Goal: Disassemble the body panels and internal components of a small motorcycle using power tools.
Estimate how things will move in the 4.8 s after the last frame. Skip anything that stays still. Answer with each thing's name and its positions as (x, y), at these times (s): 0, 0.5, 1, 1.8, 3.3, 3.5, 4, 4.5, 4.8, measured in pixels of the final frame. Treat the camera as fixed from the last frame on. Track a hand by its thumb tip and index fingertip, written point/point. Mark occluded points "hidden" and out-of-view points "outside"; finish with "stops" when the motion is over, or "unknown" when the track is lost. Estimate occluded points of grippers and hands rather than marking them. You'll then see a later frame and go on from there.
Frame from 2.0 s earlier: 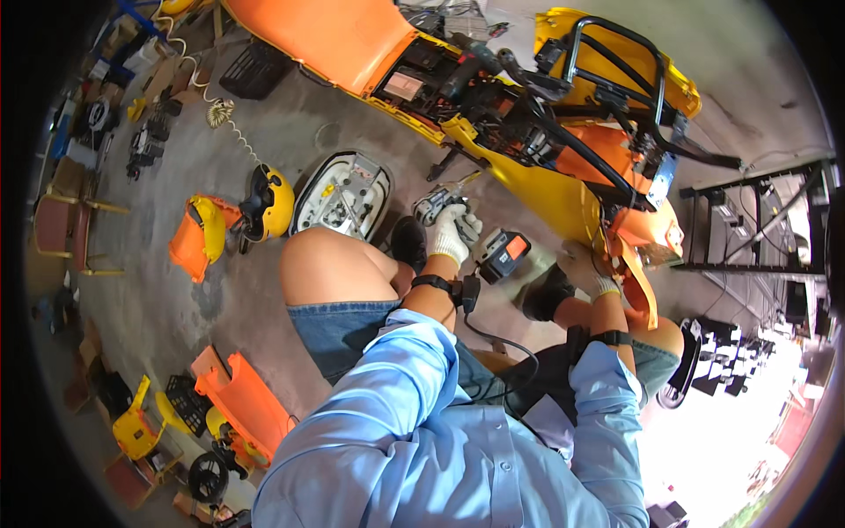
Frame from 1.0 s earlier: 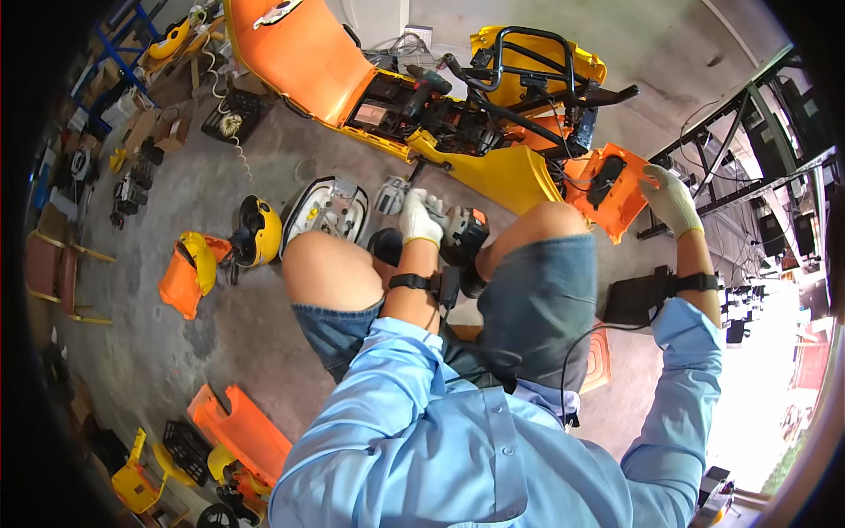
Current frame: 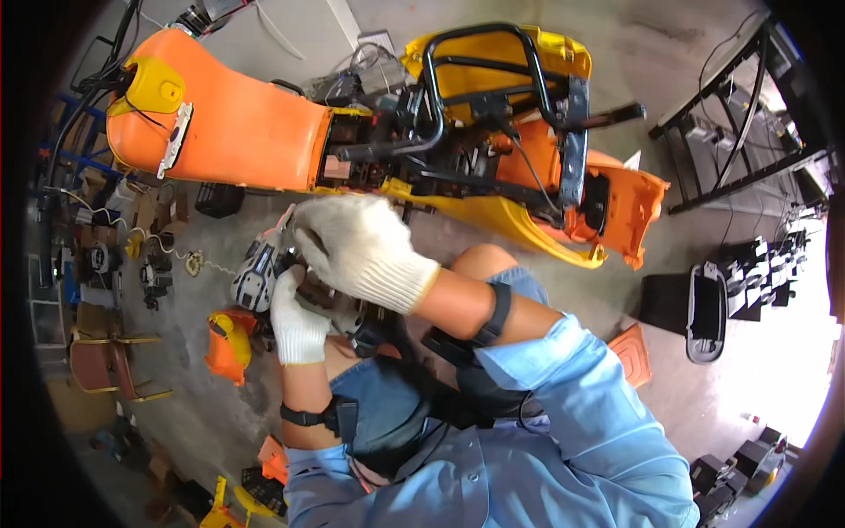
cordless impact wrench: (301, 290) (296, 280) (305, 278) (304, 277) (309, 280) (302, 289) (297, 240) (348, 276) (353, 272)
yellow side body panel: (495, 66) (490, 64) (483, 53) (482, 65) stops
long chrome socket: (284, 219) (267, 222) (280, 216) (277, 218) (286, 229) (255, 236) (220, 216) (310, 293) (318, 275)
left hand: (293, 271)/(297, 257) (283, 262)/(280, 252) (291, 260)/(287, 247) (286, 251)/(291, 244) (294, 251)/(298, 247) (281, 257)/(282, 256) (265, 278)/(246, 251) (346, 296)/(316, 298) (347, 293)/(332, 302)
right hand: (306, 236)/(317, 224) (563, 70)/(557, 40) (559, 22)/(564, 20) (575, 102)/(578, 122) (628, 119)/(629, 121) (576, 90)/(570, 63) (343, 303)/(322, 265) (362, 286)/(353, 274) (375, 281)/(374, 278)

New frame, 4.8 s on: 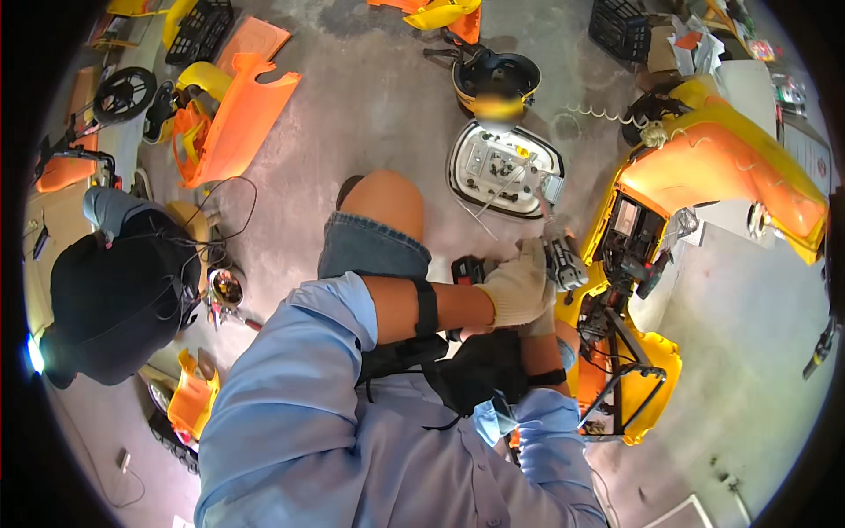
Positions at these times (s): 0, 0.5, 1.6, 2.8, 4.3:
cordless impact wrench: (548, 268) (585, 301) (375, 103) (239, 434) (219, 501)
long chrome socket: (548, 215) (544, 236) hidden (222, 418) (200, 463)
left hand: (543, 288)/(526, 246) (575, 343)/(552, 341) (317, 436)/(323, 430) (229, 430)/(232, 426) (205, 492)/(212, 482)
right hand: (528, 273)/(527, 261) (556, 291)/(547, 292) (343, 120)/(386, 115) (200, 390)/(208, 385) (164, 453)/(170, 449)

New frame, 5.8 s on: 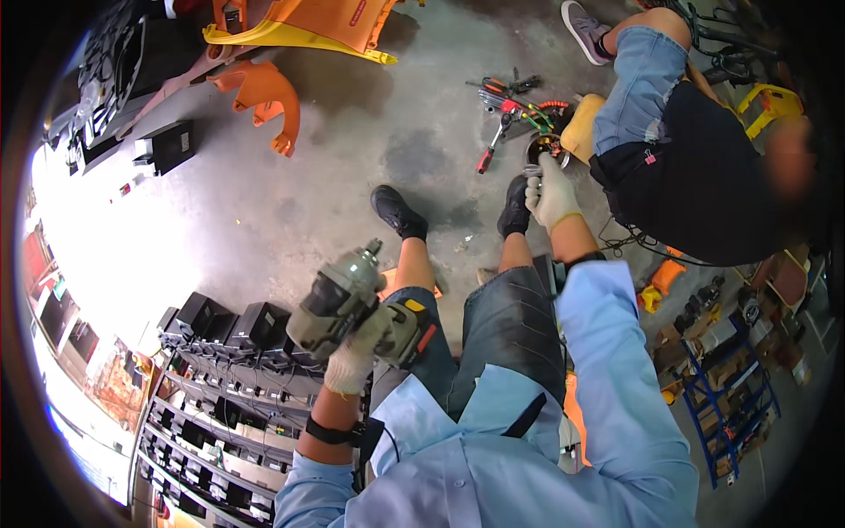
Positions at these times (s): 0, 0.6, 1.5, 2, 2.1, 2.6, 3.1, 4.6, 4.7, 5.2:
cordless impact wrench: (357, 314) (386, 283) (535, 484) (595, 510) (596, 511) (608, 486) (658, 407) (580, 419) (572, 402) (541, 354)
short steel socket: hidden hidden (598, 514) (599, 506) (594, 507) (590, 492) (633, 421) hidden (557, 403) hidden
left hand: (387, 310)/(384, 292) (401, 287)/(406, 291) (512, 491)/(556, 481) (599, 508)/(610, 503) (601, 508)/(608, 505) (605, 485)/(605, 485) (650, 411)/(649, 411) (571, 420)/(575, 418) (561, 403)/(565, 402) (535, 360)/(535, 353)
right hand: (542, 154)/(535, 170) (505, 131)/(502, 143) (613, 517)/(617, 498) (603, 508)/(605, 499) (599, 509)/(601, 498) (588, 498)/(592, 486) (559, 463)/(555, 452) (518, 427)/(513, 428) (509, 418)/(504, 419) (496, 416)/(495, 417)

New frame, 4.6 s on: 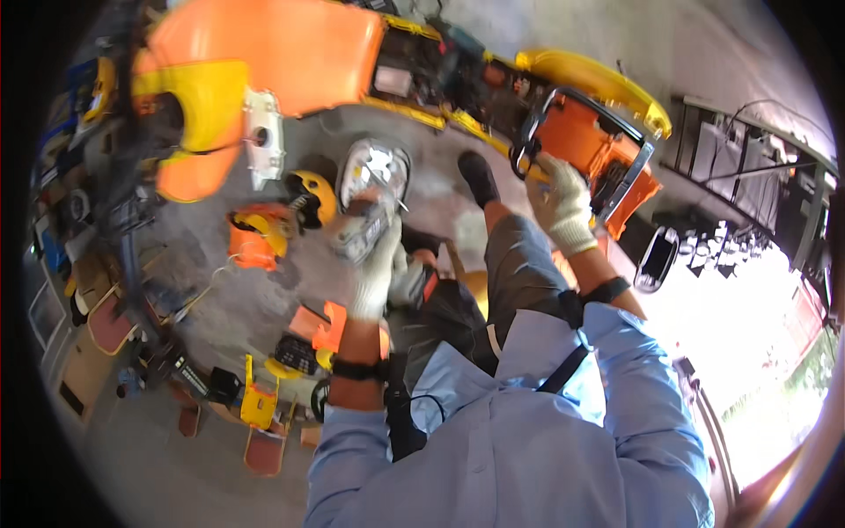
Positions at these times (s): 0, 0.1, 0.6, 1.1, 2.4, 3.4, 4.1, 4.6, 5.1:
cordless impact wrench: (380, 244) (394, 212) (440, 178) (454, 172) (468, 185) (479, 171) (491, 174) (489, 164) (486, 166)
short steel socket: hidden (416, 160) hidden hidden (475, 155) (487, 141) (484, 139) (488, 130) (485, 129)
left hand: (401, 225)/(400, 246) (418, 197)/(415, 217) (451, 174)/(449, 179) (460, 172)/(450, 163) (476, 178)/(475, 170) (482, 160)/(485, 159) (489, 162)/(493, 158) stops
right hand: (538, 182)/(547, 162) (547, 189)/(556, 171) (568, 193)/(570, 181) (559, 177)/(572, 168) (560, 171)/(577, 164) (563, 170)/(582, 170) (559, 173)/(576, 171) stops

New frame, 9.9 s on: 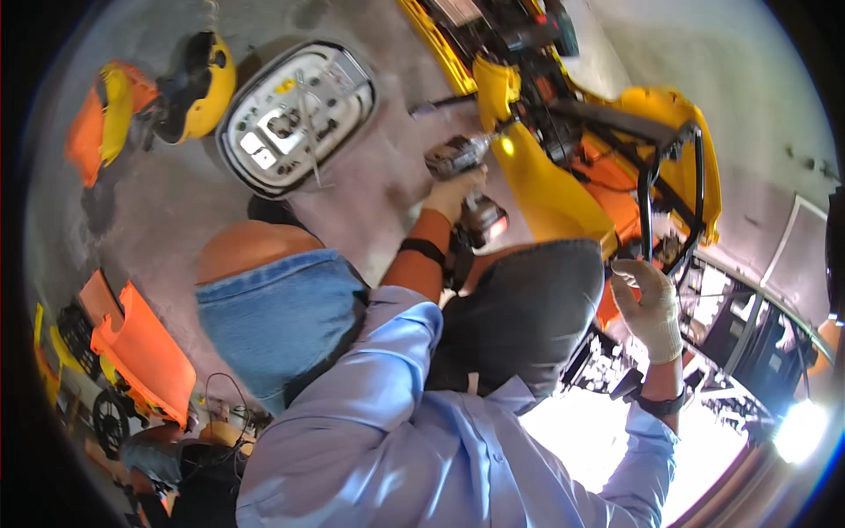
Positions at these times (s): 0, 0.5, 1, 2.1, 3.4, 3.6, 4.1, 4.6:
cordless impact wrench: (465, 178) (444, 163) (465, 173) (461, 159) (454, 173) (463, 176) (469, 173) (470, 170)
T-handle socket wrench: (310, 135) (310, 135) (310, 135) (310, 135) (418, 138) (452, 140) (501, 189) (476, 185)
left hand: (483, 175)/(481, 173) (477, 165)/(477, 163) (475, 165)/(475, 172) (486, 169)/(482, 175) (472, 171)/(460, 166) (483, 175)/(474, 170) (485, 174)/(474, 168) (490, 172)/(480, 157)
right hand: (615, 284)/(616, 269) (652, 419)/(650, 412) (723, 153)/(732, 74) (355, 188)/(352, 179) (547, 152)/(517, 161) (550, 179)/(531, 181) (504, 244)/(511, 227) (451, 248)/(454, 239)

